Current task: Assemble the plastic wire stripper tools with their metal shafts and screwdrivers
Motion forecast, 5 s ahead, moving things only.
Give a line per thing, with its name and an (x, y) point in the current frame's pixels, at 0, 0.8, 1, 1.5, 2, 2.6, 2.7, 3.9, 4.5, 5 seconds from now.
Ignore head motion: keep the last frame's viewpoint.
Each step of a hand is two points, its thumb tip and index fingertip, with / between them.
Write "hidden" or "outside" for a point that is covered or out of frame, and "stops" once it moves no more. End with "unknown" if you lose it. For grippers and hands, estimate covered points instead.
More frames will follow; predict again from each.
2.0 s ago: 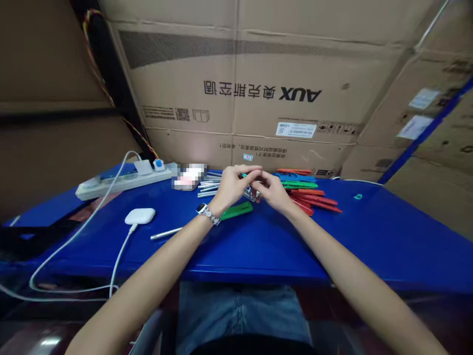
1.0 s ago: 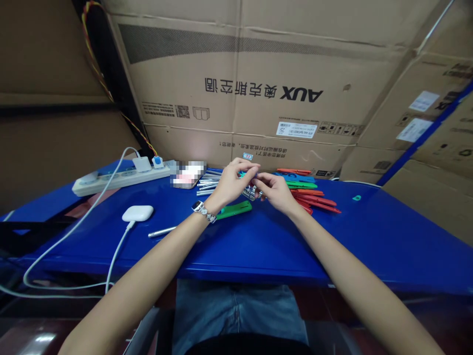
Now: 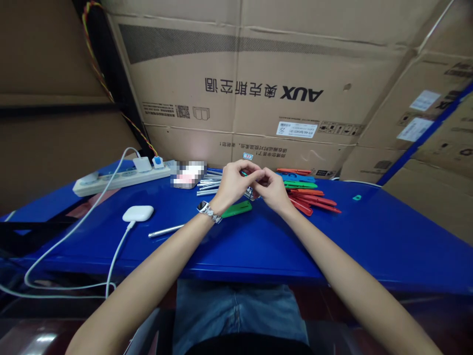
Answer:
small screwdriver with translucent handle: (250, 187) (253, 184) (257, 181) (254, 175) (276, 172) (282, 225) stops
assembled green tool with metal shaft: (231, 210) (231, 210) (231, 210) (237, 209) (238, 208) (235, 211) (234, 211) (249, 171) (244, 174) (246, 195)
left hand: (264, 170)/(262, 173) (262, 172)/(263, 173) (254, 178)/(254, 177) (247, 212)/(242, 210) (248, 213)/(244, 209) (235, 218)/(234, 210) (235, 218)/(235, 210) (223, 169)/(228, 169) (218, 172)/(222, 173) (254, 203)/(255, 195)
right hand: (246, 180)/(254, 180) (248, 182)/(248, 182) (248, 182)/(254, 185) (248, 180)/(246, 174) (252, 176)/(266, 179) (261, 206)/(269, 210) (261, 204)/(268, 205) (266, 184)/(263, 174) (264, 182)/(264, 178) (254, 201)/(253, 194)

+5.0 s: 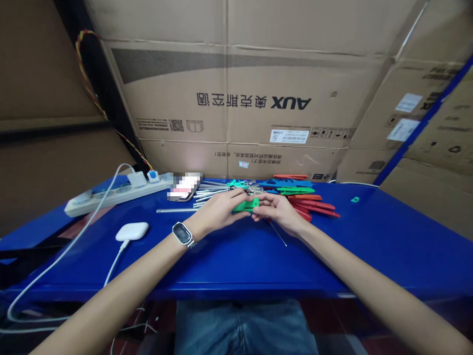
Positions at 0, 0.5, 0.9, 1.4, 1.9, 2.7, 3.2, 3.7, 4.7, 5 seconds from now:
assembled green tool with metal shaft: (242, 206) (244, 207) (243, 207) (244, 205) (245, 174) (248, 169) (243, 175) (243, 176) (246, 179) (246, 179)
left hand: (252, 213)/(253, 204) (253, 214)/(256, 205) (251, 215)/(256, 203) (251, 214)/(255, 199) (236, 176)/(240, 174) (252, 177)/(251, 182) (250, 178)/(251, 184) (229, 182)/(238, 183) (223, 191)/(227, 192) (224, 192)/(228, 191)
right hand: (252, 211)/(251, 203) (248, 211)/(255, 213) (246, 213)/(254, 215) (255, 197)/(259, 202) (259, 177)/(257, 174) (259, 173)/(258, 169) (251, 180)/(252, 175) (251, 183)/(251, 172) (247, 195)/(252, 197) (240, 209)/(248, 207)

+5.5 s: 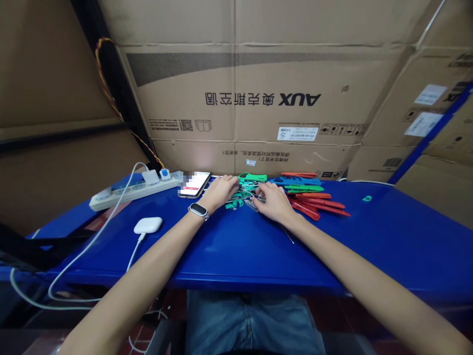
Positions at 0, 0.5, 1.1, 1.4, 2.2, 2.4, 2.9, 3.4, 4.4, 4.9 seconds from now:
green plastic handle half: (304, 186) (304, 186) (304, 186) (300, 185) (289, 177) (261, 189) (244, 217) (236, 198) (238, 215) (242, 216)
green plastic handle half: (304, 190) (304, 190) (304, 190) (300, 189) (288, 180) (260, 192) (244, 221) (241, 224) (242, 235) (244, 227)
left hand: (237, 188)/(237, 187) (243, 186)/(247, 184) (250, 193)/(252, 190) (285, 187)/(286, 186) (277, 177)/(278, 175) (244, 195)/(249, 189) (234, 224)/(233, 221) (222, 198)/(220, 202) (227, 212)/(215, 221) (230, 212)/(228, 214)
right hand: (253, 198)/(256, 197) (256, 188)/(255, 188) (284, 194)/(275, 190) (320, 189)/(305, 183) (302, 181)/(298, 175) (279, 195)/(275, 191) (257, 224)/(256, 216) (256, 215)/(263, 210) (262, 226)/(260, 229) (263, 222)/(263, 225)

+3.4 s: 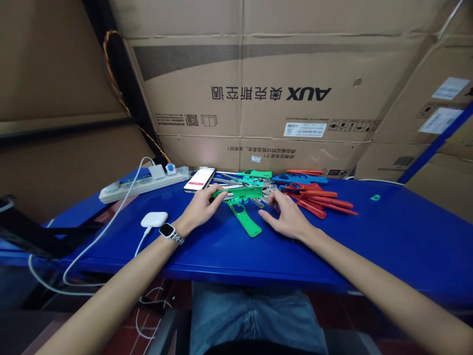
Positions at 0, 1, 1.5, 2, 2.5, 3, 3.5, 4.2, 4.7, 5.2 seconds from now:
green plastic handle half: (241, 193) (243, 211) (248, 211) (254, 196) (250, 176) (256, 178) stops
green plastic handle half: (246, 220) (246, 230) (248, 222) (244, 212) stops
silver metal shaft: hidden hidden hidden hidden hidden hidden hidden (242, 180) (238, 192) (227, 201)
left hand: (228, 193)/(226, 197) (232, 207)/(220, 216) (236, 208)/(233, 209) (238, 197)/(239, 190) (236, 177)/(237, 174) (240, 196)/(238, 192) (245, 196)/(241, 196) (240, 182)/(243, 178) (230, 189)/(236, 189) (229, 204)/(229, 198)
right hand: (261, 211)/(268, 207) (267, 222)/(264, 225) (268, 218)/(268, 221) (269, 194)/(268, 198) (264, 174)/(263, 176) (267, 190)/(266, 188) (269, 194)/(269, 191) (271, 185)/(264, 183) (254, 206)/(255, 202) (250, 211)/(250, 211)

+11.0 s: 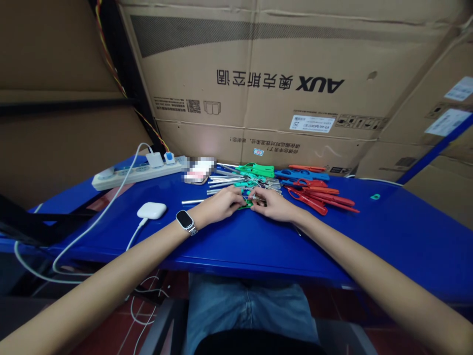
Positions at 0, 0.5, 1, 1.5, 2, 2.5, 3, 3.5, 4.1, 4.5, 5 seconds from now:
left hand: (242, 204)/(244, 211) (238, 208)/(243, 211) (248, 199)/(246, 193) (250, 201)/(248, 198) (248, 208)/(249, 202) (249, 208)/(249, 204) (248, 209)/(250, 205) (247, 210)/(249, 203) (247, 209)/(249, 204) (248, 210)/(251, 204) (252, 210)/(252, 206)
right hand: (251, 208)/(249, 202) (254, 205)/(252, 196) (254, 199)/(249, 194) (254, 199)/(250, 193) (255, 203)/(251, 199) (256, 203)/(248, 201) (255, 203)/(253, 205) (256, 203)/(254, 205) (259, 204)/(253, 207) (262, 207)/(253, 207) (264, 205)/(255, 207)

